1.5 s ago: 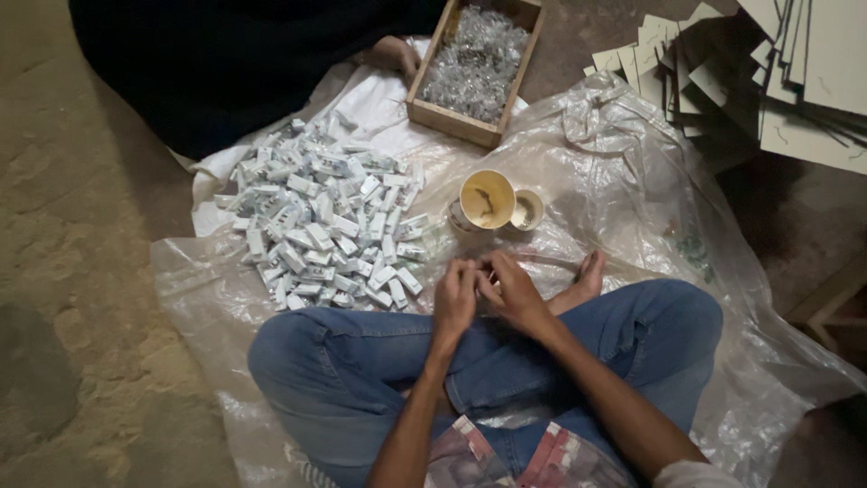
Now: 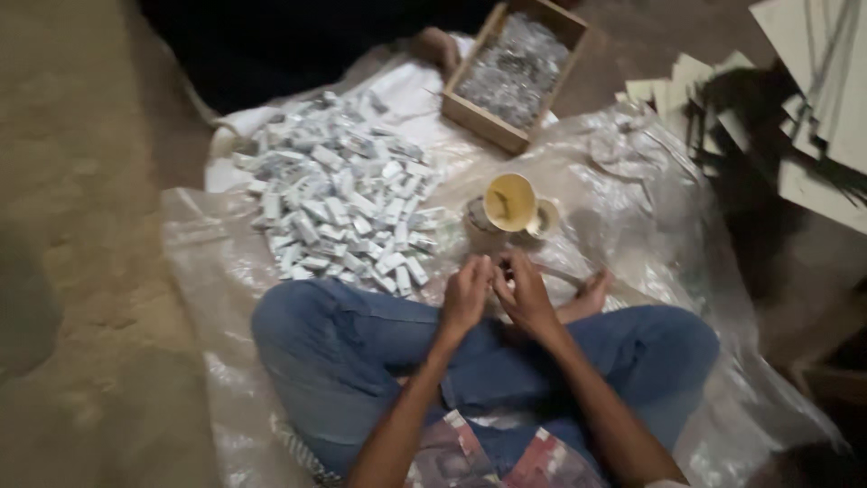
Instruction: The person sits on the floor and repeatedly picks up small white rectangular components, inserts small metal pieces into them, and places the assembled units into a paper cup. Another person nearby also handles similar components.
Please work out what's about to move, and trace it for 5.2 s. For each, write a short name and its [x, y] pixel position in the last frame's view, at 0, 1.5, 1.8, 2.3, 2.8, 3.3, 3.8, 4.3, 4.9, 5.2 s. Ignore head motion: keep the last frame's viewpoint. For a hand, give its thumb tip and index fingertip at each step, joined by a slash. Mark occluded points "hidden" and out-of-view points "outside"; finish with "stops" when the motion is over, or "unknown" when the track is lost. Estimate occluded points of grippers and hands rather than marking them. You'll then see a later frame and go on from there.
left hand: [486, 260]/[491, 271] [429, 245]/[441, 259] [436, 246]/[448, 261] [455, 256]/[461, 266] [507, 274]/[504, 266] [503, 270]/[500, 270] [497, 263]/[495, 275] [497, 267]/[497, 272] [492, 265]/[494, 281] [497, 270]/[500, 281]
right hand: [496, 270]/[503, 259] [505, 274]/[501, 258] [486, 284]/[489, 273] [490, 277]/[495, 271] [516, 274]/[511, 273] [510, 279]/[507, 275] [507, 279]/[510, 271] stops

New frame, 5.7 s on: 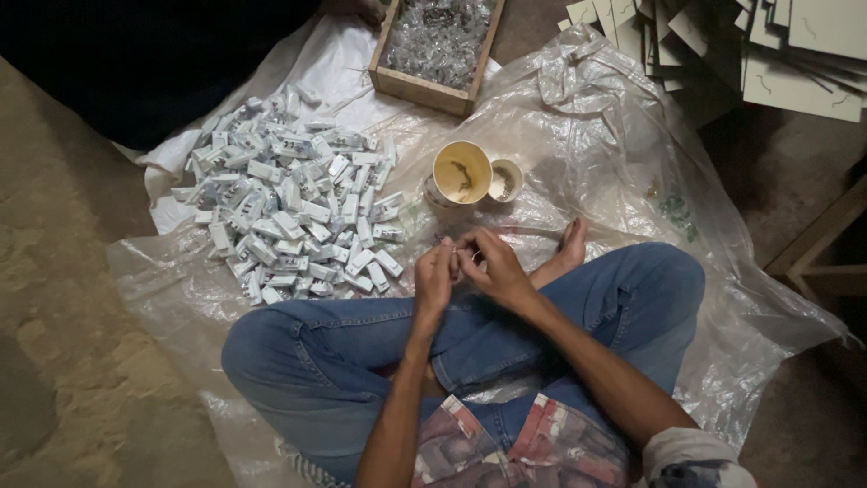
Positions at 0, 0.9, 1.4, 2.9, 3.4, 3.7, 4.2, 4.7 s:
left hand: [446, 238]/[454, 265] [449, 247]/[457, 259] [451, 241]/[453, 254] [417, 246]/[414, 251] [425, 250]/[418, 251] [432, 253]/[429, 244] [433, 252]/[430, 247] [436, 244]/[427, 239]
right hand: [462, 257]/[464, 243] [461, 258]/[462, 242] [477, 239]/[480, 225] [440, 265]/[432, 255] [443, 251]/[445, 241] [448, 241]/[443, 236] [446, 237]/[443, 239] [425, 243]/[418, 239]

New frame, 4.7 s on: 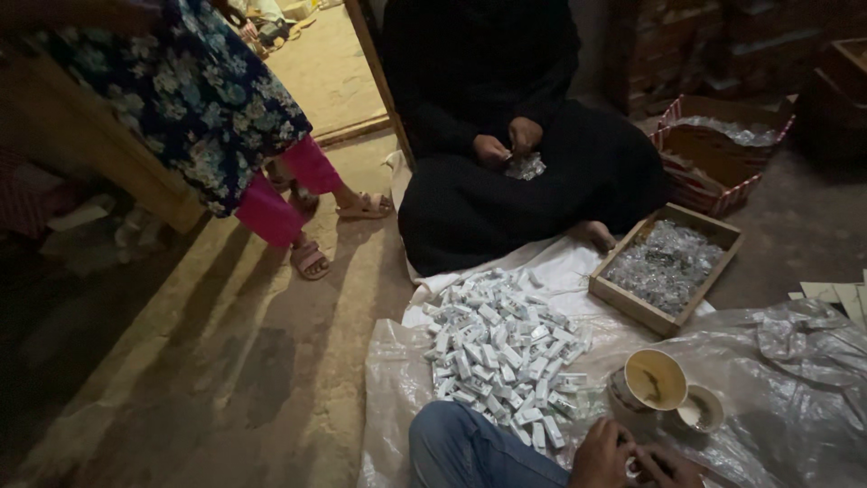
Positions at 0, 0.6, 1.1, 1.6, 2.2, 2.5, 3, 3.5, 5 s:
left hand: [633, 449]/[626, 439] [633, 447]/[625, 448] [634, 443]/[631, 442] [629, 431]/[626, 447] [623, 428]/[621, 448] [624, 436]/[625, 456] [627, 438]/[629, 456] [631, 437]/[632, 458] [630, 447]/[632, 466]
right hand: [626, 437]/[617, 432] [635, 445]/[636, 428] [633, 435]/[635, 426] [631, 439]/[636, 429] [628, 447]/[633, 437] [632, 451]/[637, 441] [634, 459]/[640, 450] [638, 463]/[645, 455] [639, 466]/[646, 454]

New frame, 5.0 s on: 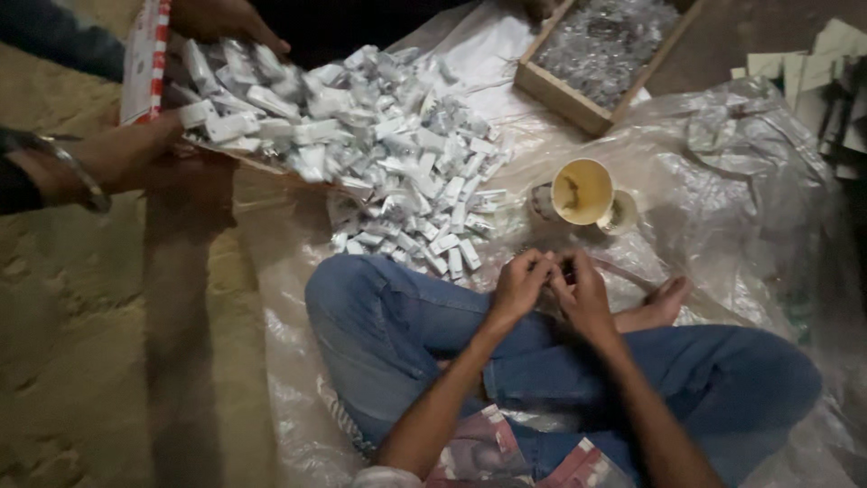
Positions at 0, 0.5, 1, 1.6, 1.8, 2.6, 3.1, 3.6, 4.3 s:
white rectangular plastic component: hidden hidden hidden [550, 236] [550, 236] [505, 204] hidden hidden hidden
left hand: [549, 257]/[548, 272] [556, 263]/[556, 271] [610, 203]/[606, 192] [539, 248]/[527, 221] [530, 257]/[516, 239] [478, 243]/[479, 244] stops
right hand: [556, 274]/[564, 261] [557, 270]/[568, 260] [653, 217]/[662, 216] [642, 232]/[645, 227] [569, 266]/[578, 244] [528, 228]/[510, 226] [521, 240]/[527, 204] [487, 198]/[500, 172] [555, 252]/[558, 237]

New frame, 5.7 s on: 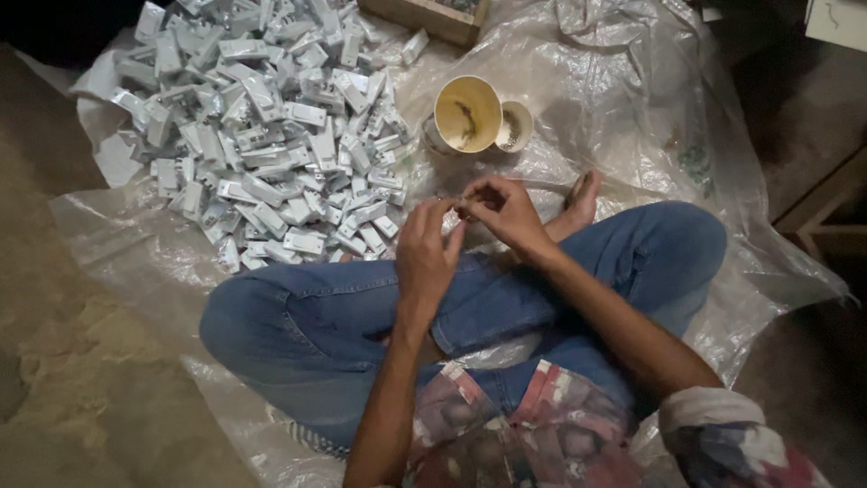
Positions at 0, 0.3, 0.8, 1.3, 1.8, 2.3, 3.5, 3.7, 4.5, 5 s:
small metal piece: [457, 205] [461, 210] [468, 210] [460, 213] [461, 218] [458, 222] [458, 220] [462, 214] hidden hidden
left hand: [461, 224]/[447, 200] [463, 222]/[457, 202] [456, 222]/[464, 206] [455, 211]/[452, 208] [450, 208]/[454, 226] [443, 210]/[449, 229] [449, 212]/[452, 218] stops
right hand: [466, 201]/[469, 195] [470, 211]/[468, 210] [469, 215]/[467, 212] [473, 218]/[473, 204] [467, 223]/[470, 210] [465, 228]/[467, 212] [463, 227]/[466, 211] [463, 226]/[465, 209] [455, 223]/[461, 208] [454, 228]/[457, 212]

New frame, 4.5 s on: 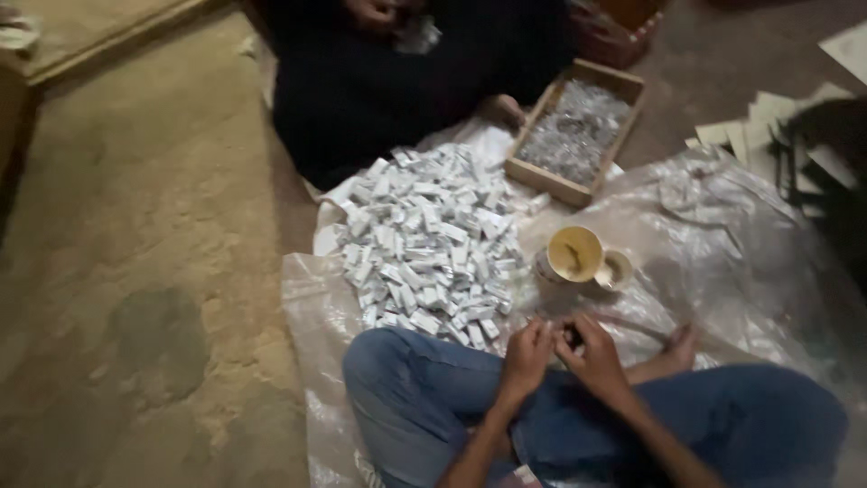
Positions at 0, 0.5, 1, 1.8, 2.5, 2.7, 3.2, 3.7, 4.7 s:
left hand: [548, 324]/[550, 333] [550, 326]/[548, 333] [531, 317]/[532, 325] [518, 319]/[516, 330] [512, 322]/[510, 335] [507, 317]/[503, 333] [510, 317]/[507, 331] [509, 318]/[506, 333] [516, 323]/[513, 336]
right hand: [550, 340]/[557, 329] [548, 344]/[554, 332] [595, 322]/[594, 316] [552, 331]/[556, 325] [559, 294]/[564, 288] [552, 286]/[556, 274] [525, 320]/[531, 317] [533, 330]/[537, 323] [527, 336]/[526, 331]

